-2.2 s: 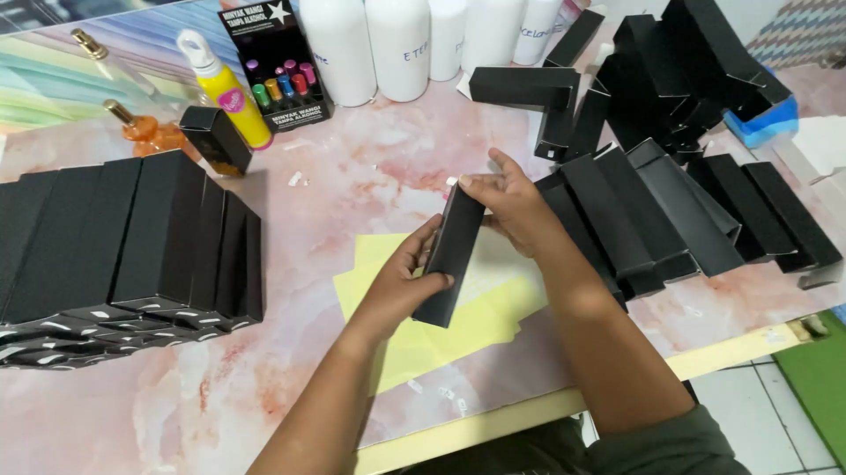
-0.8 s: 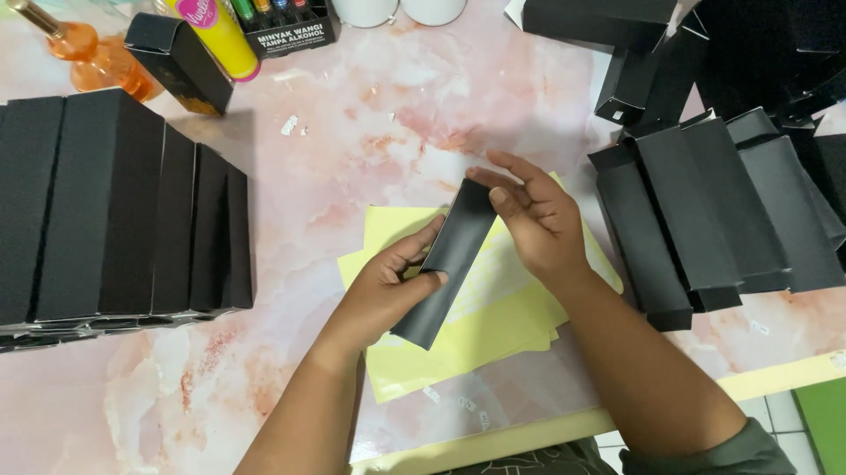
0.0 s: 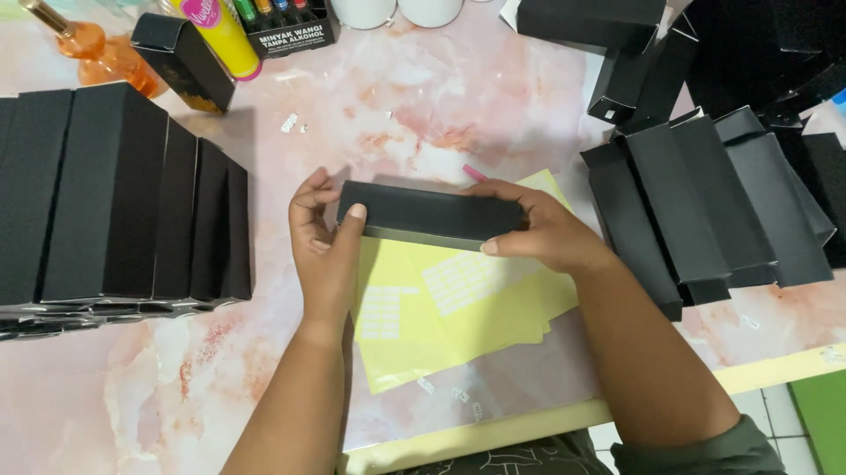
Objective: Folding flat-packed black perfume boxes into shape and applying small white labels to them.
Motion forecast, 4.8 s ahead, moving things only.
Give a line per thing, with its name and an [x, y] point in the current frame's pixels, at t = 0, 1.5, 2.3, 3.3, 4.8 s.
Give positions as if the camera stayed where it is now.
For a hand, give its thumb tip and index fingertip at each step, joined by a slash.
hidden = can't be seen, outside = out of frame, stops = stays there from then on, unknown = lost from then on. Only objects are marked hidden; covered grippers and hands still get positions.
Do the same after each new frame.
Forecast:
long black perfume box: [431, 216] [462, 241] [462, 238] [465, 228] [463, 219]
left hand: [357, 209]/[335, 200] [441, 255]/[428, 241] [433, 242]/[432, 228] [424, 244]/[423, 230] [431, 245]/[409, 200]
right hand: [489, 249]/[469, 192] [492, 249]/[494, 230] [493, 236]/[494, 222] [513, 223]/[509, 209] [520, 206]/[519, 185]

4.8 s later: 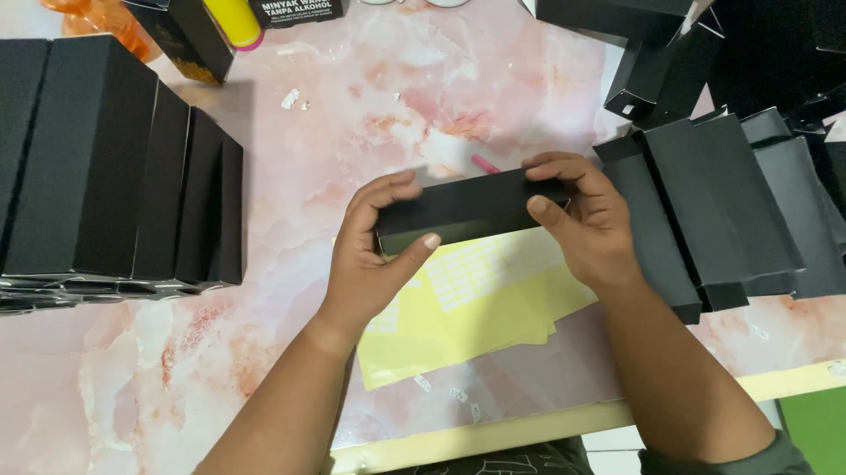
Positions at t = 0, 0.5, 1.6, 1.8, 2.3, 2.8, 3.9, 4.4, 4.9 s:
long black perfume box: [472, 211] [470, 218] [472, 222] [472, 219] [476, 227] [482, 227] [450, 229] [485, 244] [494, 249]
left hand: [436, 237]/[416, 188] [421, 233]/[400, 177] [415, 215]/[414, 191] [415, 215]/[420, 206] [439, 239]/[423, 217] [424, 224]/[428, 205] [444, 280]/[389, 175] [490, 295]/[457, 218] [465, 263]/[457, 255]
right hand: [533, 200]/[533, 178] [525, 199]/[521, 178] [518, 211]/[521, 186] [519, 203]/[514, 191] [510, 224]/[516, 186] [504, 243]/[520, 191] [477, 262]/[480, 200] [523, 259]/[504, 244] [488, 257]/[487, 223]

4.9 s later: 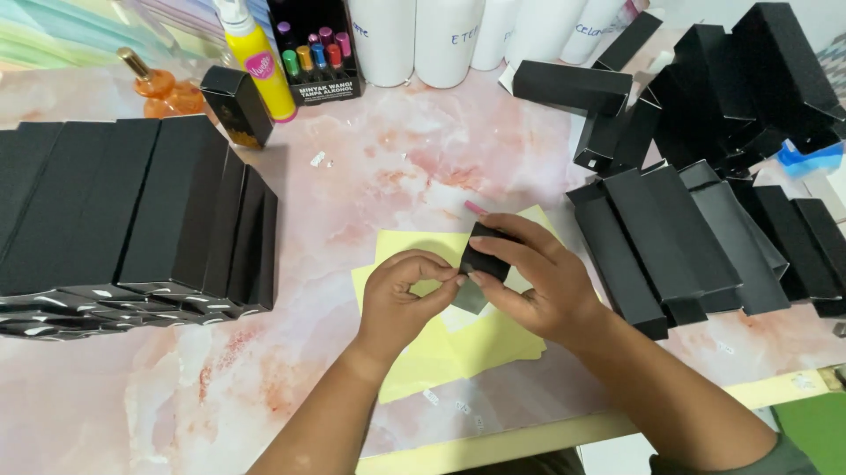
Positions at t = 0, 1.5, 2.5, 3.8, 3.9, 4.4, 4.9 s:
left hand: [460, 279]/[454, 273] [451, 306]/[441, 301] [461, 269]/[457, 241] [459, 286]/[452, 278] [460, 288]/[451, 280] [452, 295]/[450, 286] [470, 274]/[473, 250]
right hand: [478, 271]/[476, 242] [483, 268]/[492, 239] [522, 266]/[506, 254] [489, 282]/[508, 248] [489, 281]/[508, 247] [487, 282]/[507, 249] [534, 260]/[523, 239]

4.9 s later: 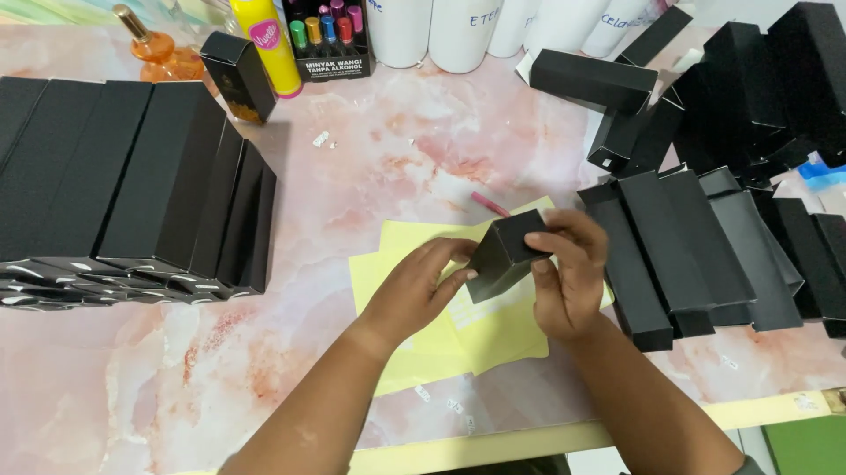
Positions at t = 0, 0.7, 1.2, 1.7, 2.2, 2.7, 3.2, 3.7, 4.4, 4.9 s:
left hand: [474, 272]/[479, 247] [459, 285]/[466, 248] [455, 282]/[466, 249] [481, 267]/[476, 261] [470, 268]/[453, 276] [460, 290]/[453, 282] [458, 274]/[461, 245] [462, 287]/[464, 245] [475, 261]/[462, 224] [463, 276]/[462, 232]
right hand: [544, 262]/[534, 240] [498, 277]/[538, 244] [501, 280]/[536, 242] [490, 291]/[517, 251] [503, 279]/[528, 236] [514, 269]/[530, 232] [532, 268]/[538, 234] [525, 258]/[519, 229] [519, 265]/[511, 239] [523, 258]/[515, 234]

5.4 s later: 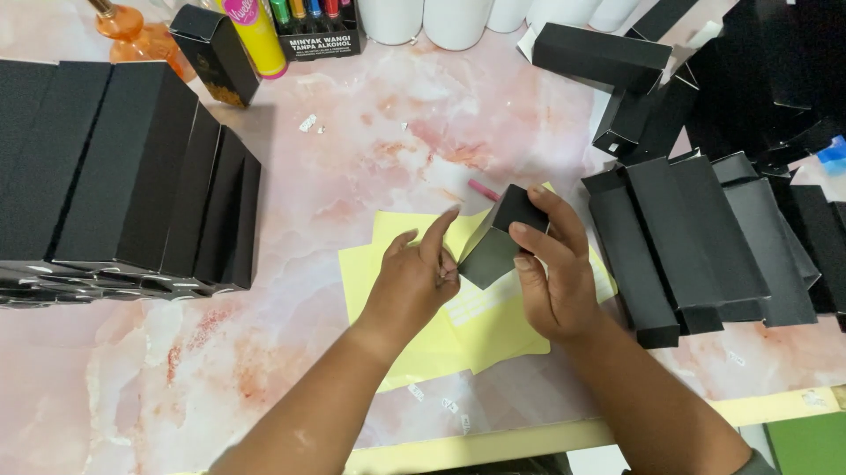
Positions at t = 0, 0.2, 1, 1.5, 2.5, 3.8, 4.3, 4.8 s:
long black perfume box: [500, 237] [503, 239] [507, 241] [499, 252] [504, 239] [476, 240] [482, 231] [486, 223]
left hand: [448, 280]/[451, 213] [452, 287]/[463, 230] [462, 269]/[453, 229] [474, 272]/[411, 232] [458, 271]/[437, 210] [438, 259]/[408, 226] [444, 248]/[430, 218] [440, 254]/[440, 231]
right hand: [527, 255]/[517, 226] [541, 253]/[530, 232] [518, 264]/[544, 232] [508, 283]/[524, 255] [514, 262]/[539, 230] [477, 277]/[499, 219] [484, 270]/[505, 216] [489, 256]/[513, 203]

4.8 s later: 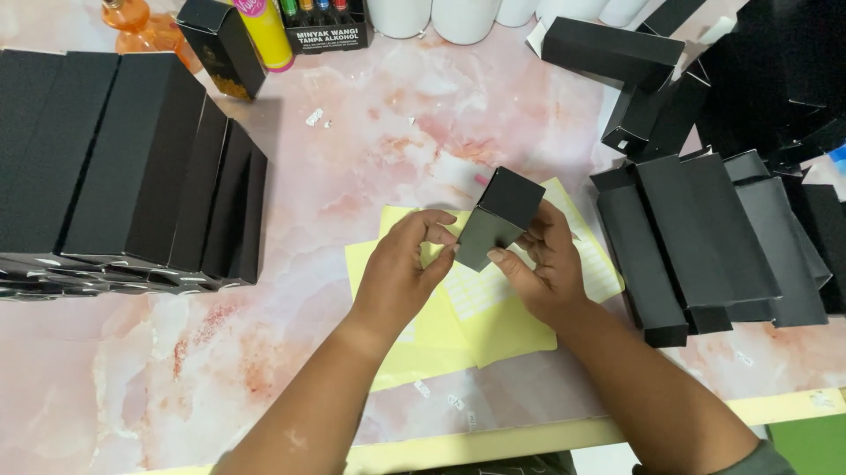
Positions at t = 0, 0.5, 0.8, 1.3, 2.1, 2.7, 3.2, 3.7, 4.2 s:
long black perfume box: [496, 220] [493, 224] [518, 219] [491, 220] [491, 230] [494, 228] [515, 220] [494, 219] [500, 224]
left hand: [449, 251]/[449, 228] [443, 265]/[448, 223] [449, 268]/[454, 214] [456, 246]/[455, 218] [452, 251]/[436, 208] [445, 269]/[449, 211] [449, 273]/[458, 206] [466, 263]/[471, 215] [459, 263]/[455, 217]
right hand: [498, 254]/[524, 200] [497, 257]/[520, 202] [530, 251]/[548, 201] [517, 240]/[505, 203] [487, 278]/[511, 214] [491, 270]/[515, 211] [515, 257]/[528, 209] [491, 277]/[516, 206] [493, 273]/[509, 222]

